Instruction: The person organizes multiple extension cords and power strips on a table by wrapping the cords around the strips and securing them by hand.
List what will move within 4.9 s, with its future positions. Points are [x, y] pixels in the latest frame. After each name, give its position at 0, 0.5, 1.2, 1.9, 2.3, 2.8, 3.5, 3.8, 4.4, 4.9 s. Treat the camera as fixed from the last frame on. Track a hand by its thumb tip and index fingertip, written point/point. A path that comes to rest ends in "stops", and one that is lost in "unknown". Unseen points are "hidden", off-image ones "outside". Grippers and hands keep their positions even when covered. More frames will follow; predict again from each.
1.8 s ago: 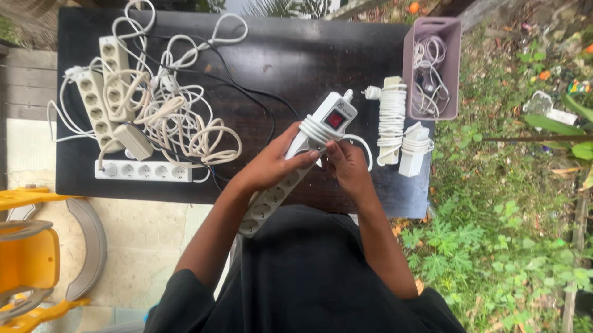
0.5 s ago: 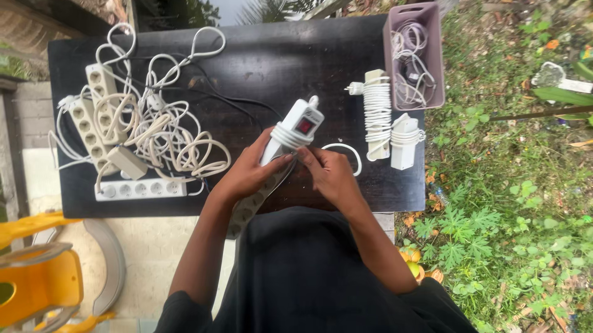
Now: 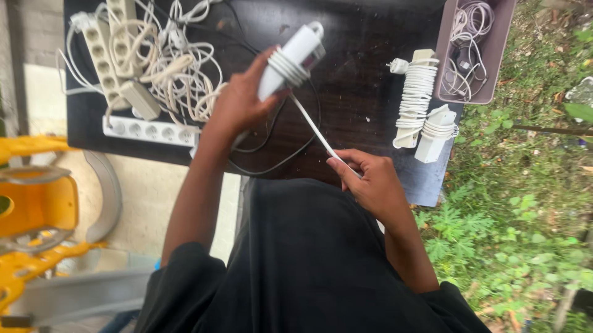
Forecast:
white power strip with red switch: [264, 93] [252, 127] [319, 192] [316, 159] [324, 173] [334, 156] [327, 133] [316, 119] [258, 81] [251, 101]
left hand: [285, 95]/[274, 48] [294, 133]/[297, 94] [335, 220]/[365, 162] [331, 154]/[342, 147] [346, 166]/[362, 159] [346, 160]/[339, 125] [324, 160]/[335, 95] [310, 142]/[317, 77] [274, 94]/[249, 25] [266, 118]/[281, 69]
right hand: [332, 162]/[329, 155] [388, 181]/[383, 172] [347, 68]/[345, 78] [347, 189]/[371, 112] [346, 188]/[342, 109] [344, 167]/[334, 127] [348, 129]/[350, 109] [340, 124]/[341, 112] [348, 160]/[342, 148] [385, 171]/[375, 157]

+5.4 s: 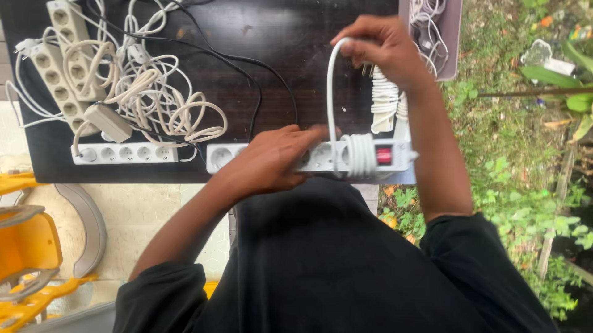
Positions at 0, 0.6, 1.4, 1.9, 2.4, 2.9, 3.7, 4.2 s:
white power strip with red switch: [310, 156] [305, 134] [329, 145] [334, 149] [303, 136] [304, 133] [273, 114] [272, 107]
left hand: [306, 179]/[332, 128] [305, 154]/[318, 83] [328, 168]/[340, 84] [331, 171]/[347, 91] [309, 155]/[286, 75] [308, 149]/[304, 80] [278, 123]/[266, 60] [279, 110]/[265, 55]
right hand: [343, 50]/[338, 44] [337, 126]/[336, 102] [353, 143]/[419, 89] [362, 157]/[340, 113] [329, 139]/[325, 102] [337, 126]/[327, 106] [350, 138]/[334, 112] [326, 135]/[326, 116]

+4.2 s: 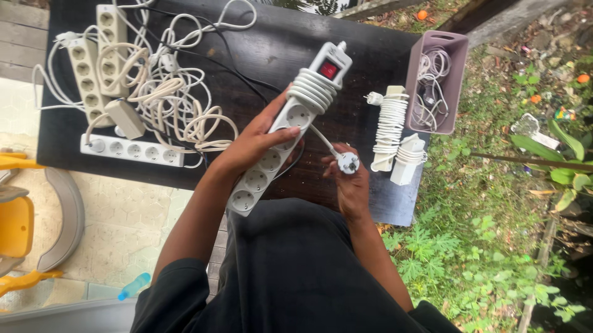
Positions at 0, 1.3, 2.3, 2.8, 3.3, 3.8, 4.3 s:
white power strip with red switch: [289, 130] [220, 156] [287, 144] [364, 161] [361, 160] [369, 159] [373, 150]
left hand: [298, 132]/[292, 85] [235, 142]/[252, 141] [294, 133]/[306, 126] [349, 144]/[335, 138] [351, 143]/[352, 134] [359, 141]/[342, 132] [360, 136]/[358, 136]
right hand: [332, 164]/[335, 146] [232, 150]/[288, 85] [317, 142]/[317, 127] [359, 143]/[382, 132] [356, 147]/[377, 135] [360, 160]/[381, 137] [360, 155]/[388, 129]

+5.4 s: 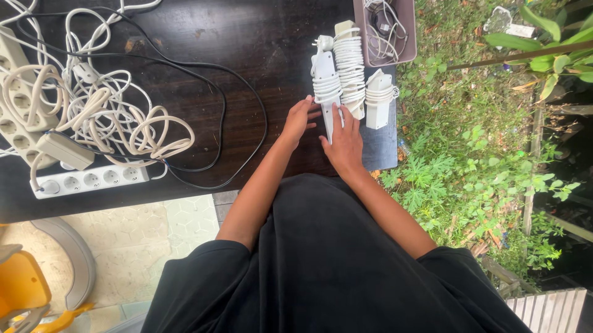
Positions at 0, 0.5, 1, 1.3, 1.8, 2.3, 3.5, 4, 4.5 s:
white power strip with red switch: [331, 106] [316, 100] stops
white five-socket power strip with black base: [90, 179] [90, 179] [90, 179] [90, 179] [91, 169] [126, 187] [77, 152] [20, 145] [47, 168]
thick beige coiled cord: [119, 118] [119, 118] [119, 118] [119, 118] [119, 118] [119, 118] [48, 87] outside outside
small beige power adapter: [66, 150] [66, 150] [66, 150] [66, 150] [66, 150] [73, 162] hidden [91, 179] [91, 179]
left hand: [309, 94]/[317, 96] [259, 96]/[257, 86] [102, 73]/[97, 67] [95, 98]/[90, 86] [122, 169]/[105, 150] [137, 200]/[126, 168] [28, 156]/[63, 148] [84, 186]/outside [56, 211]/[56, 150]
right hand: [321, 140]/[335, 104] [298, 150]/[303, 124] [148, 170]/[138, 156] [146, 177]/[134, 149] [162, 148]/[158, 122] [169, 147]/[162, 141] [136, 195]/[114, 158] [81, 192]/[59, 136] [93, 199]/[90, 181]

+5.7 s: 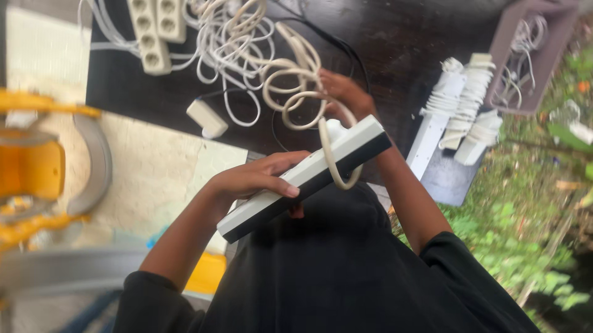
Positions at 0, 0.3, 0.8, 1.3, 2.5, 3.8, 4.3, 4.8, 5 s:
white five-socket power strip with black base: [304, 178] [279, 174] [187, 153] [154, 136] [240, 132] [303, 159] [244, 160] [248, 149] [243, 123]
thick beige coiled cord: [292, 79] [283, 68] [269, 59] [274, 73] [372, 120] [393, 75] [373, 69] [348, 52] [350, 44]
left hand: [294, 196]/[327, 165] [276, 190]/[299, 156] [162, 171]/[217, 142] [122, 151]/[196, 129] [202, 151]/[261, 130] [280, 180]/[319, 153] [237, 182]/[270, 174] [249, 166]/[264, 146] [250, 140]/[259, 117]
right hand: [319, 104]/[315, 88] [289, 108]/[279, 97] [278, 63]/[277, 27] [249, 50]/outside [447, 73]/[453, 81] [299, 113]/[316, 122] [308, 86]/[324, 89] [303, 94]/[314, 97] [306, 101]/[318, 104]

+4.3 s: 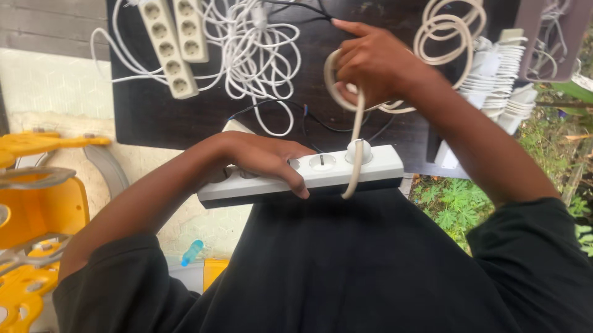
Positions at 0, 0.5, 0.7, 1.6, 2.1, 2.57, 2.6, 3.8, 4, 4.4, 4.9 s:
white five-socket power strip with black base: [301, 176] [292, 161] [281, 136] [307, 137] [322, 120] [335, 63] [328, 66] [323, 89] [312, 110] [266, 132] [223, 130]
thick beige coiled cord: [408, 60] [384, 49] [387, 41] [404, 55] [404, 50] [447, 36] [447, 37] [420, 55] [410, 47] [389, 52] [380, 54]
left hand: [304, 200]/[325, 184] [300, 179]/[304, 154] [295, 152]/[291, 125] [305, 150]/[325, 121] [308, 133]/[323, 109] [278, 116]/[312, 57] [274, 105]/[314, 44] [274, 62]/[313, 54] [267, 76]/[311, 73] [234, 100]/[277, 113] [204, 108]/[240, 122]
right hand: [344, 88]/[362, 89] [344, 98]/[359, 100] [351, 106]/[365, 107] [335, 166]/[338, 150] [330, 148]/[337, 79] [338, 101]/[388, 43] [332, 103]/[380, 44] [320, 123]/[327, 115] [318, 117]/[329, 113] [324, 98]/[339, 104] [325, 85]/[339, 83]

